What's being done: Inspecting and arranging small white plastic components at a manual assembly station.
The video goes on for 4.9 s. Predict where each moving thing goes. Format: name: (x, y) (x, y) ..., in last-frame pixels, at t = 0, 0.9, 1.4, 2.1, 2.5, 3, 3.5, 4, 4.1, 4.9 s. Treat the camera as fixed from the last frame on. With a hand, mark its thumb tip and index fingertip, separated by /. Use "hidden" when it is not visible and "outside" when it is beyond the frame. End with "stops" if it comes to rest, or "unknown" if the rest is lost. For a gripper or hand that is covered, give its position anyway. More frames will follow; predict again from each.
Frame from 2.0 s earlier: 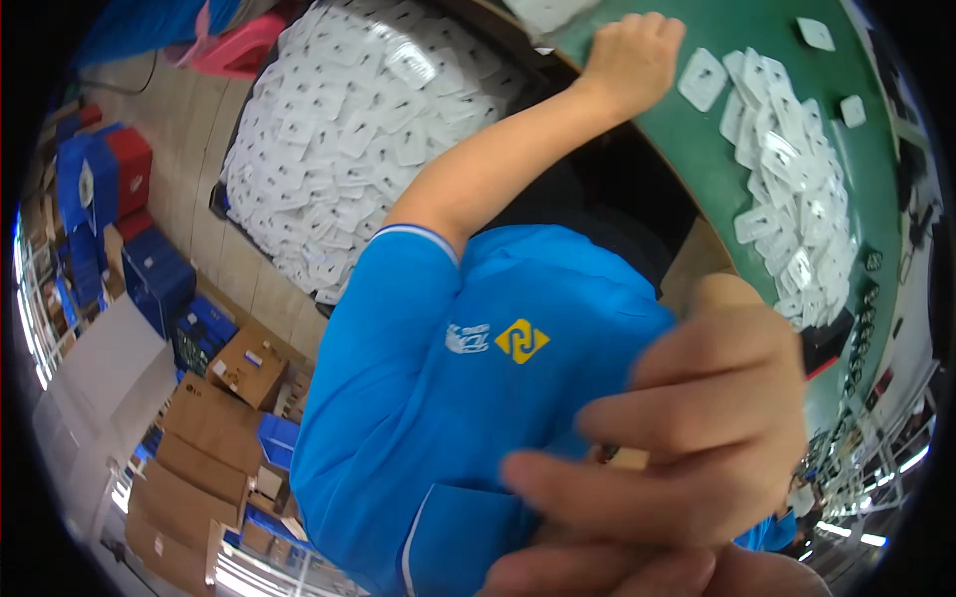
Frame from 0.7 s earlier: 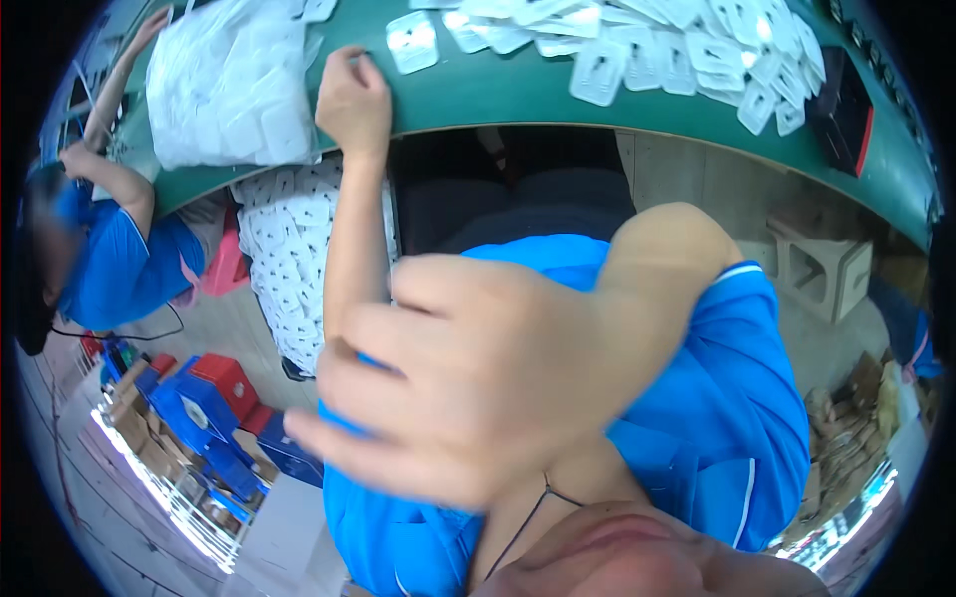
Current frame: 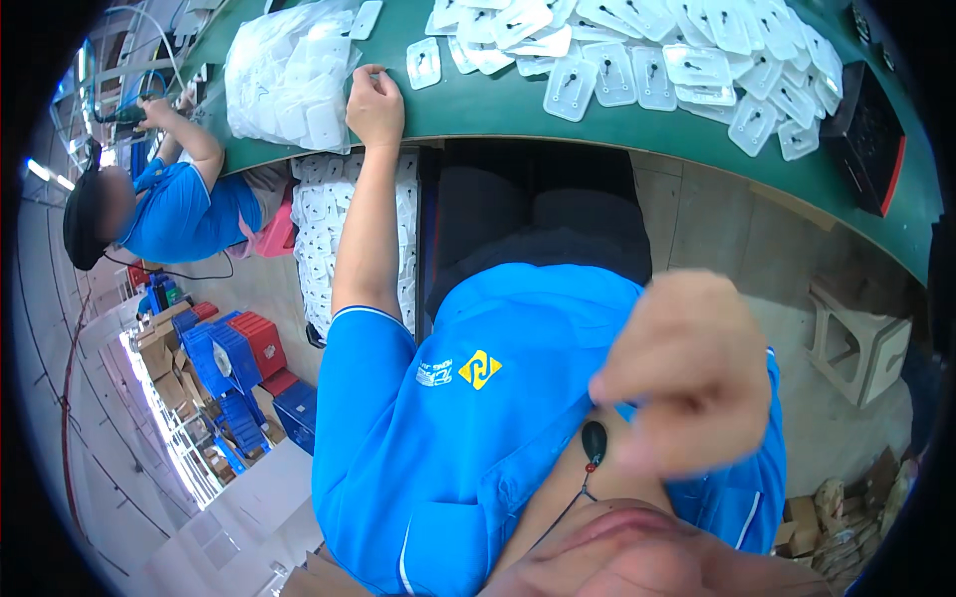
left hand: (387, 75)/(384, 70) (392, 81)/(392, 76) (392, 83)/(392, 76) (406, 80)/(403, 72) (408, 82)/(404, 73) (417, 74)/(414, 65) (426, 73)/(421, 66) (371, 195)/(367, 187) (363, 207)/(360, 199) (315, 235)/(308, 229)
right hand: (617, 440)/(599, 432) (424, 411)/(477, 477) (413, 79)/(432, 38) (218, 213)/(208, 215) (170, 213)/(172, 233) (206, 236)/(205, 236) (217, 298)/(217, 289) (236, 291)/(237, 283) (237, 292)/(238, 283) (465, 196)/(469, 196)

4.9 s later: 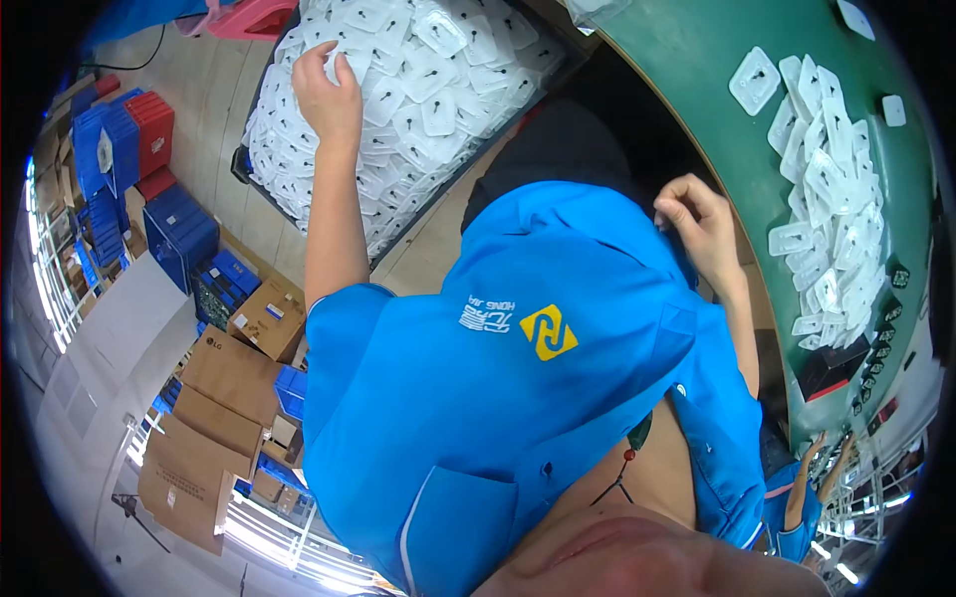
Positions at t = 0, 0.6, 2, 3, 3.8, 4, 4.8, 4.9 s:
translucent white plastic cover: hidden hidden (282, 34) (771, 222) (746, 285) (755, 278) (796, 249) (799, 245)
left hand: (340, 59)/(333, 45) (357, 68)/(329, 50) (300, 28)/(280, 28) (774, 224)/(787, 207) (750, 286)/(765, 277) unknown
right hand: (653, 206)/(656, 210) (673, 202)/(663, 213) (682, 247)/(677, 249) (828, 342)/(826, 345) (837, 356)/(832, 355) (835, 351)/(829, 348) (834, 317)/(847, 309) (828, 301)/(846, 291)

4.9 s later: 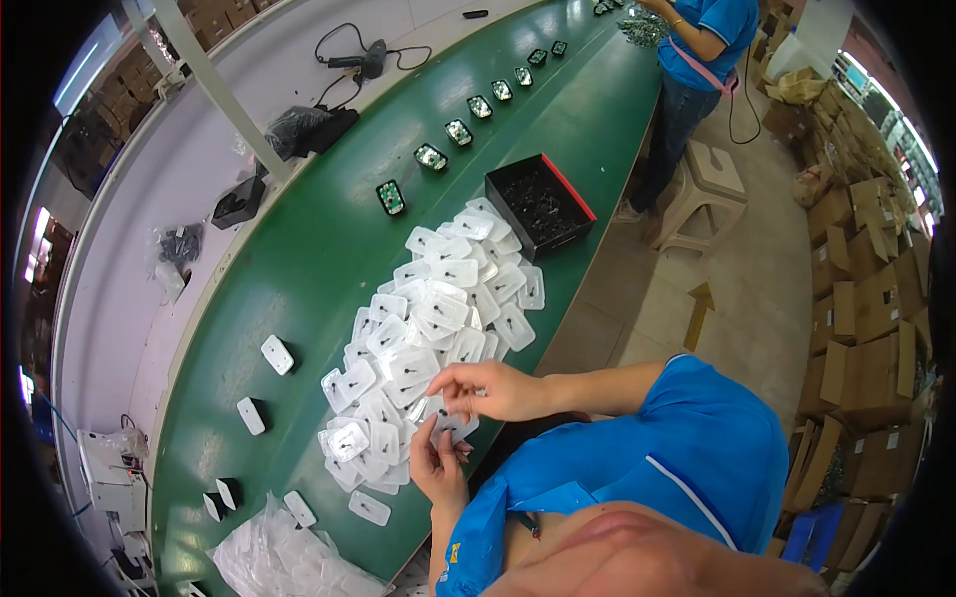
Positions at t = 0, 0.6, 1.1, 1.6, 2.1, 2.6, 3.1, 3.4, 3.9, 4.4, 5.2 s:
translucent white plastic cover: (448, 416) (433, 481) (425, 476) (428, 477) (381, 503) (364, 513) stops
translucent white plastic cover: (299, 509) (299, 509) (299, 509) (299, 509) (299, 509) (297, 507) (296, 499) (407, 491) (411, 485) (405, 492) (347, 387)
small black rubber plug: (444, 412) (433, 453) (426, 483) (428, 477) (374, 507) (357, 513) (357, 513) (357, 513) (357, 513) (357, 513) hidden
small black rubber plug: hidden hidden hidden hidden hidden (438, 477) (433, 485) (416, 488) (420, 485) (414, 486) (344, 384)
left hand: (447, 435)/(440, 419) (427, 489)/(427, 480) (427, 492)/(402, 477) (429, 492)/(410, 478) (367, 517)/(361, 510) (319, 515)/(305, 508) (306, 511)/(297, 504) (411, 497)/(400, 482) (427, 494)/(412, 483) (420, 495)/(406, 484) (333, 393)/(327, 379)
right hand: (455, 402)/(433, 392) (439, 476)/(438, 475) (444, 479)/(443, 480) (446, 473)/(444, 472) (452, 471)/(453, 469) (449, 474)/(448, 473) (444, 482)/(445, 480) (432, 483)/(431, 482) (435, 480)/(432, 478) (413, 468)/(414, 459) (377, 279)/(376, 261)

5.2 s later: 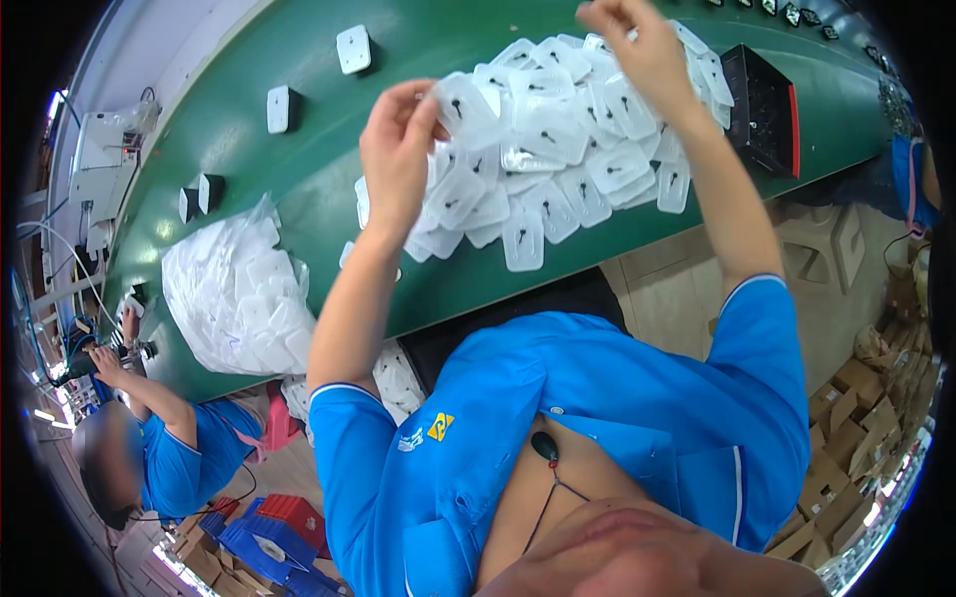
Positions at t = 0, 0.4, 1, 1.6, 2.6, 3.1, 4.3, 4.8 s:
translucent white plastic cover: (466, 109) (479, 28) (489, 24) hidden (463, 11) (424, 24) stops
black housing with circuit board: hidden outside outside (477, 26) (463, 24) (437, 29) stops
small black rubber plug: (457, 106) (476, 26) (492, 24) hidden hidden hidden hidden hidden
left hand: (435, 107)/(437, 88) (476, 14)/(462, 5) (465, 41)/(471, 13) (449, 54)/(467, 20) (452, 25)/(450, 37) (351, 167)/(343, 169) (249, 274)/(239, 260) (410, 257)/(414, 239)
right hand: (582, 28)/(588, 12) outside outside (499, 24)/(479, 14) outside (759, 127)/(763, 128) (790, 109)/(788, 109) (476, 210)/(476, 210)

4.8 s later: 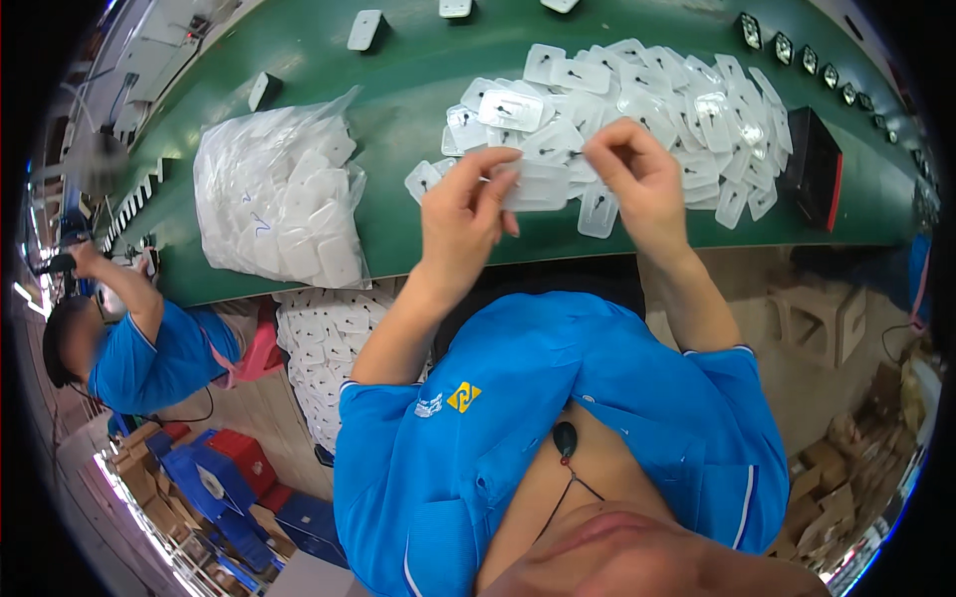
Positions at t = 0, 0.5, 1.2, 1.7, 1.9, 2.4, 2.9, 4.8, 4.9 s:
translucent white plastic cover: (533, 185) (561, 200) (558, 167) (578, 169) (597, 168) (683, 56) (657, 24) hidden hidden
black housing with circuit board: (748, 31) (748, 31) hidden hidden hidden hidden (728, 16) (641, 15) (642, 14)
small black rubber plug: (578, 152) (552, 180) (547, 178) (562, 180) (580, 174) (645, 56) (639, 25) hidden hidden
left hand: (506, 182)/(517, 165) (538, 194)/(549, 179) (541, 192)/(537, 177) (555, 191)/(549, 178) (567, 184)/(564, 172) (627, 30)/(632, 38) (637, 0)/outside (602, 26)/(622, 6) (603, 26)/(622, 6)
right hand: (589, 155)/(589, 155) (566, 182)/(570, 184) (557, 188)/(563, 190) (579, 177)/(595, 163) (592, 183)/(601, 167) (721, 63)/(723, 50) (714, 9)/(724, 14) (649, 26)/(632, 7) (649, 26)/(631, 7)

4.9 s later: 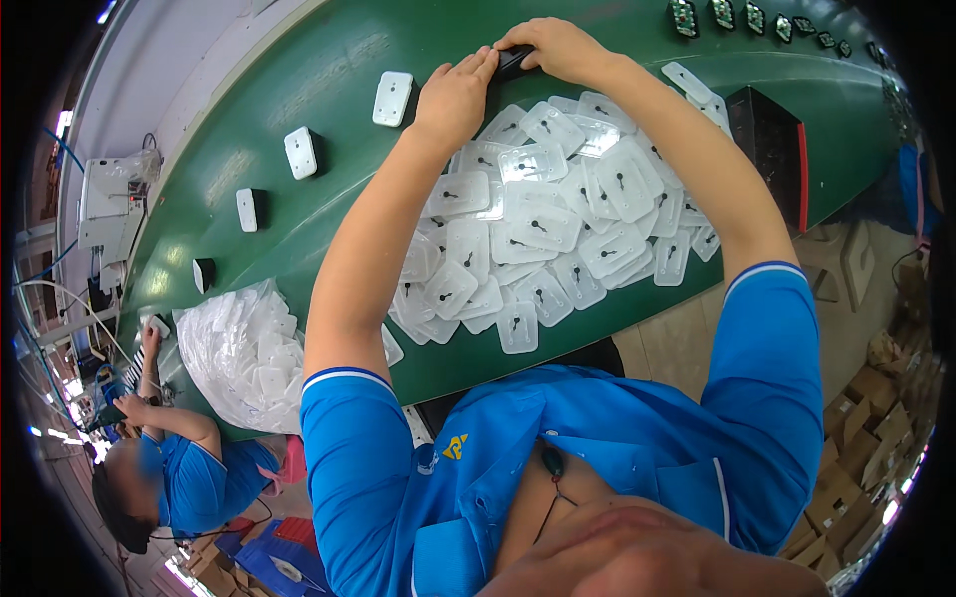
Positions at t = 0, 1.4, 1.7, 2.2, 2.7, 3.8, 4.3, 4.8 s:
black housing with circuit board: (511, 61) (472, 69) (472, 69) (472, 69) (472, 69) hidden hidden hidden
translucent white plastic cover: hidden hidden hidden hidden (270, 317) (428, 354) (426, 336) (426, 319)
left hand: (479, 89)/(492, 55) (415, 260)/(398, 235) (319, 333)/(309, 326) (297, 301)/(275, 298) (274, 345)/(261, 326) (424, 350)/(417, 345) (424, 350)/(406, 325) (425, 349)/(414, 328)
right hand: (531, 61)/(505, 47) (769, 147)/(774, 152) (772, 139)/(779, 146) (767, 124)/(769, 130) (533, 209)/(526, 208) (443, 349)/(443, 347) (439, 338)/(442, 340) (438, 334)/(448, 332)

